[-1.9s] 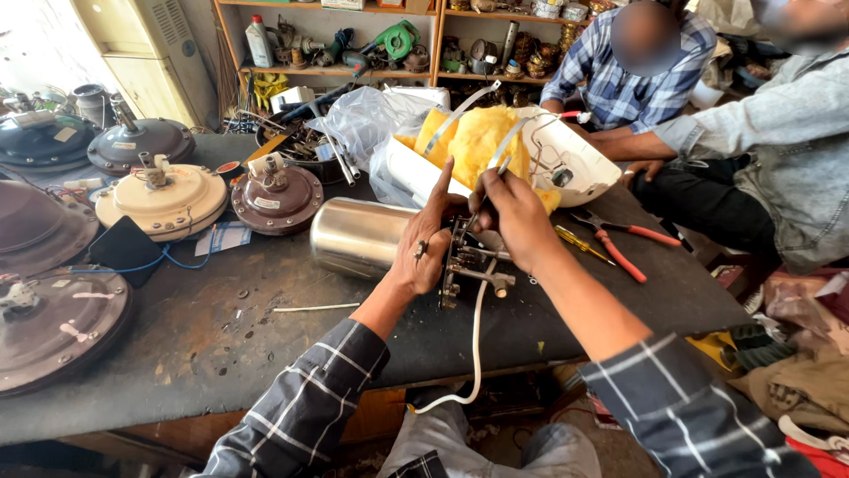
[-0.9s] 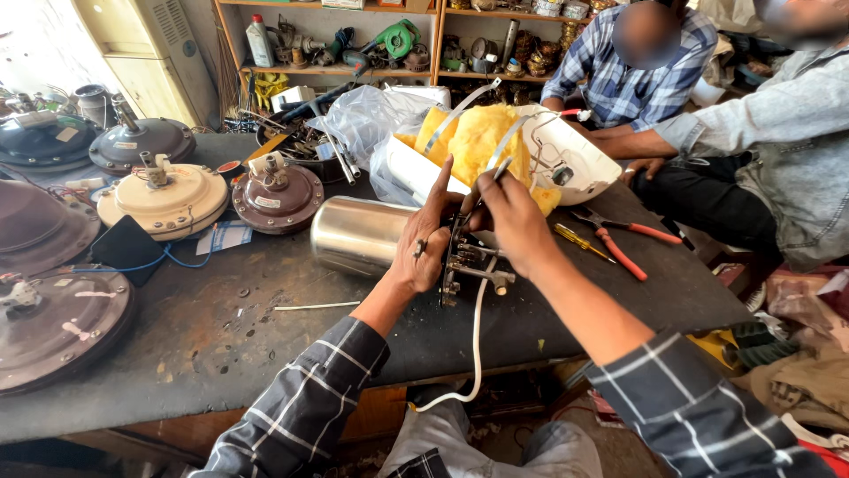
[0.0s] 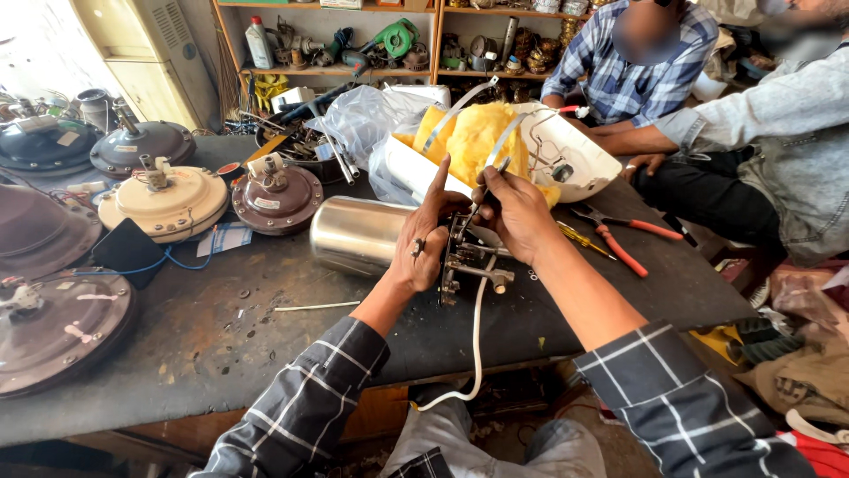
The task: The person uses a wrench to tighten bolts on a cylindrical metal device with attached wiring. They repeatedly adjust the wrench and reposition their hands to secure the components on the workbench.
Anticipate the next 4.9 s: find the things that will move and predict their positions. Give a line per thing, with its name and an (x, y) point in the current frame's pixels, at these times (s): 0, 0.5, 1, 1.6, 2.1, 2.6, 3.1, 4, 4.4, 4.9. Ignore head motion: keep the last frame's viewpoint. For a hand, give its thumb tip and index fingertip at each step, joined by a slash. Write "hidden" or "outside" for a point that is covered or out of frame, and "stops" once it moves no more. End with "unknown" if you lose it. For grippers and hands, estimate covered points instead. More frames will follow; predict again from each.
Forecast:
combination wrench with ring end: (487, 191) (491, 295) (558, 279) stops
right hand: (490, 168)/(477, 181) (497, 303)/(482, 299) (554, 278)/(544, 252) (473, 224)/(466, 220) (468, 242)/(467, 224) (468, 240)/(467, 225) (457, 244)/(462, 224) (461, 247)/(461, 225) (465, 247)/(466, 228) (548, 263)/(548, 252)

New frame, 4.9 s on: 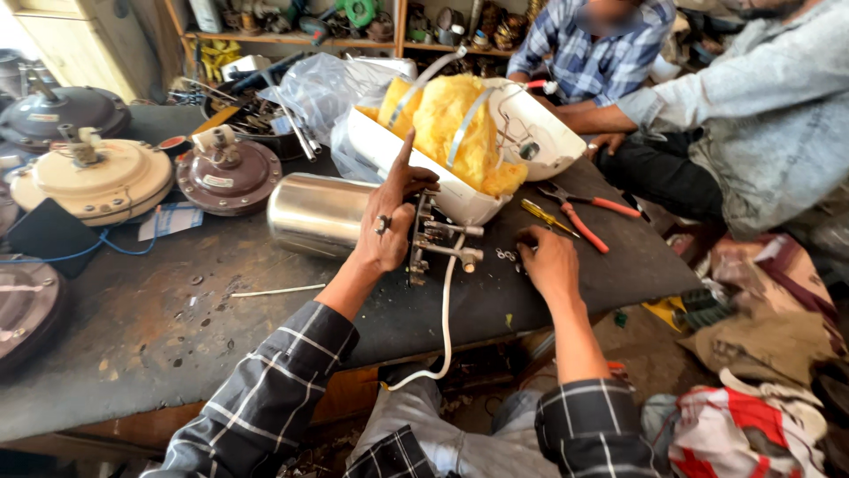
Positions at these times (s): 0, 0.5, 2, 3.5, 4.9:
open-ended steel wrench: (394, 216) (387, 220) (373, 218) (360, 292) (400, 284)
left hand: (405, 199)/(409, 131) (402, 215)/(407, 132) (387, 208)/(390, 133) (365, 269)/(322, 209) (409, 266)/(365, 226)
right hand: (518, 240)/(518, 230) (423, 218)/(428, 207) (419, 223)/(427, 207) (462, 259)/(463, 236) (465, 261)/(465, 235)

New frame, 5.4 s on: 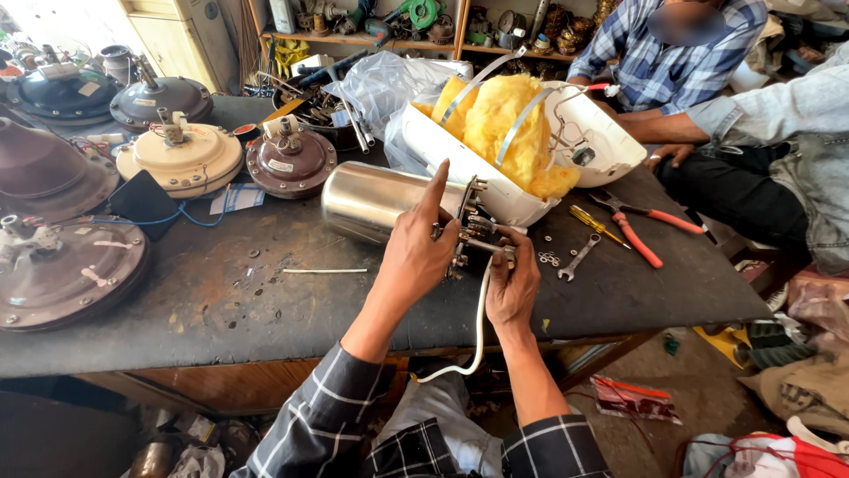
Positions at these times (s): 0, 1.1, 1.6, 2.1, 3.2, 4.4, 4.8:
steel cylindrical heater tank with white wire: (402, 211) (399, 200) (396, 197) (394, 198) (392, 198) (385, 191) (379, 189)
combination wrench with ring end: (580, 258) (580, 258) (574, 262) (585, 225) (468, 193) (466, 179) (461, 183)
open-ended steel wrench: (436, 234) (434, 200) (438, 168) (439, 170) (441, 169) (466, 162) (461, 166)
left hand: (455, 225)/(443, 158) (446, 190)/(466, 128) (454, 169)/(495, 140) (457, 178)/(500, 158) (458, 173)/(494, 154) (481, 172)/(492, 168) (477, 167)/(497, 155)
right hand: (497, 253)/(501, 229) (590, 276)/(571, 253) (583, 270)/(565, 260) (579, 230)/(581, 217) (455, 189)/(470, 179) (429, 155)/(449, 142) (444, 153)/(462, 167)

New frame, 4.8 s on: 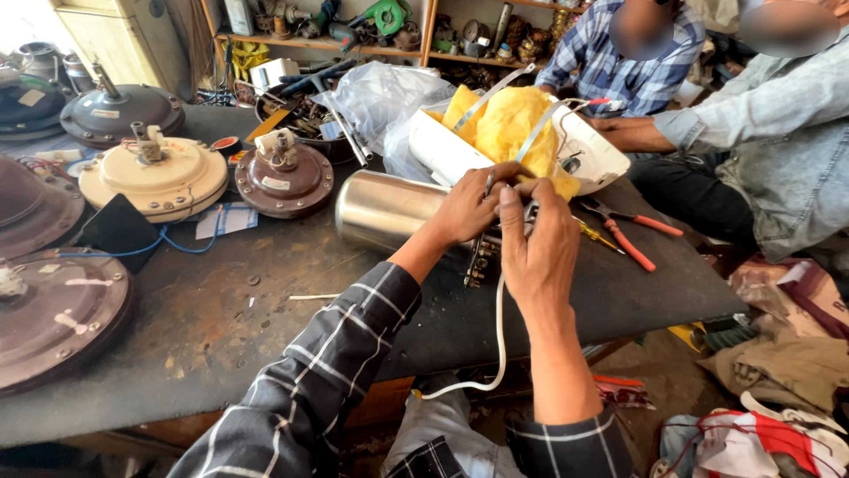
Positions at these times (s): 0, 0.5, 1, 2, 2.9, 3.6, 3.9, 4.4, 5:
combination wrench with ring end: (528, 215) (526, 209) (485, 238) (556, 189) (571, 263) (587, 265) (594, 267) stops
open-ended steel wrench: (488, 189) (498, 194) (499, 163) (496, 163) stops
left hand: (507, 190)/(523, 176) (517, 195)/(527, 194) (513, 169)/(524, 193) (513, 167)/(524, 182) (510, 166)/(525, 192) stops
right hand: (503, 184)/(513, 195) (521, 212)/(508, 232) (478, 297)/(468, 295) (550, 182)/(538, 184) (560, 261)/(558, 254) (505, 223)/(514, 219) (494, 227)/(509, 218) (503, 219)/(509, 207) (491, 232)/(501, 221)

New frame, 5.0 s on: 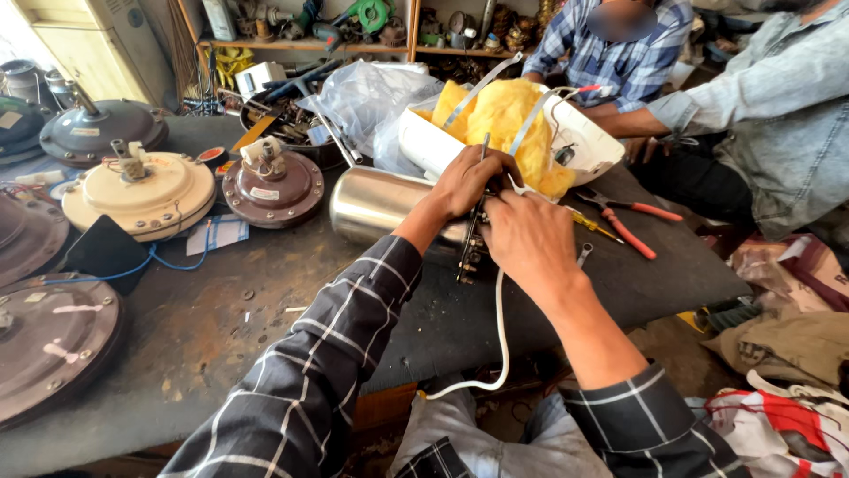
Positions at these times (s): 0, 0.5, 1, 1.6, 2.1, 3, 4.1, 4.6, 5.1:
steel cylindrical heater tank with white wire: (407, 212) (410, 214) (412, 212) (415, 211) (417, 210) (426, 216) stops
open-ended steel wrench: (483, 155) (485, 157) (486, 155) (487, 157) (486, 155) (466, 158) stops
left hand: (497, 161)/(513, 181) (501, 163)/(513, 178) (500, 160)/(516, 180) (502, 162)/(518, 182) (501, 161)/(517, 184) (482, 150)/(511, 173) (466, 142)/(494, 157) stops
right hand: (485, 227)/(495, 216) (491, 228)/(503, 206) (490, 225)/(502, 211) (490, 224)/(503, 216) (492, 222)/(501, 208) (571, 264)/(573, 249) (489, 220)/(497, 213) stops

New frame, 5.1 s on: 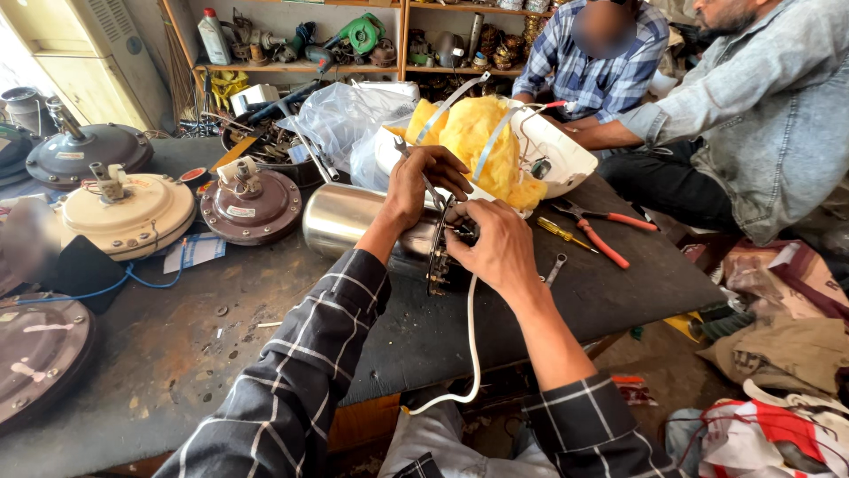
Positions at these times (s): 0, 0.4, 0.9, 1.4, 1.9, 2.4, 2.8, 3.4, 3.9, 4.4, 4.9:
steel cylindrical heater tank with white wire: (381, 227) (378, 226) (376, 224) (373, 223) (374, 223) (379, 229) (391, 250) (391, 250) (400, 256) (410, 277) (415, 267)
open-ended steel wrench: (421, 174) (420, 173) (418, 171) (418, 171) (418, 171) (413, 171) (400, 165) (365, 299) (375, 314) (419, 274) (451, 289)
left hand: (428, 155)/(457, 171) (428, 154)/(457, 170) (425, 151)/(455, 168) (427, 155)/(454, 168) (427, 153)/(457, 169) (420, 149)/(458, 165) (400, 137)/(438, 132) (362, 266)/(370, 247) (344, 293)/(392, 276) (431, 243)/(439, 224) (459, 245)/(456, 210)
right hand: (449, 230)/(454, 220) (447, 228)/(453, 219) (447, 229)/(452, 215) (444, 228)/(451, 217) (457, 231)/(464, 220) (541, 273)/(542, 263) (564, 269)/(558, 260) (519, 307)/(527, 275) (471, 288)/(473, 280) (522, 268)/(504, 275) (519, 246)/(502, 250)

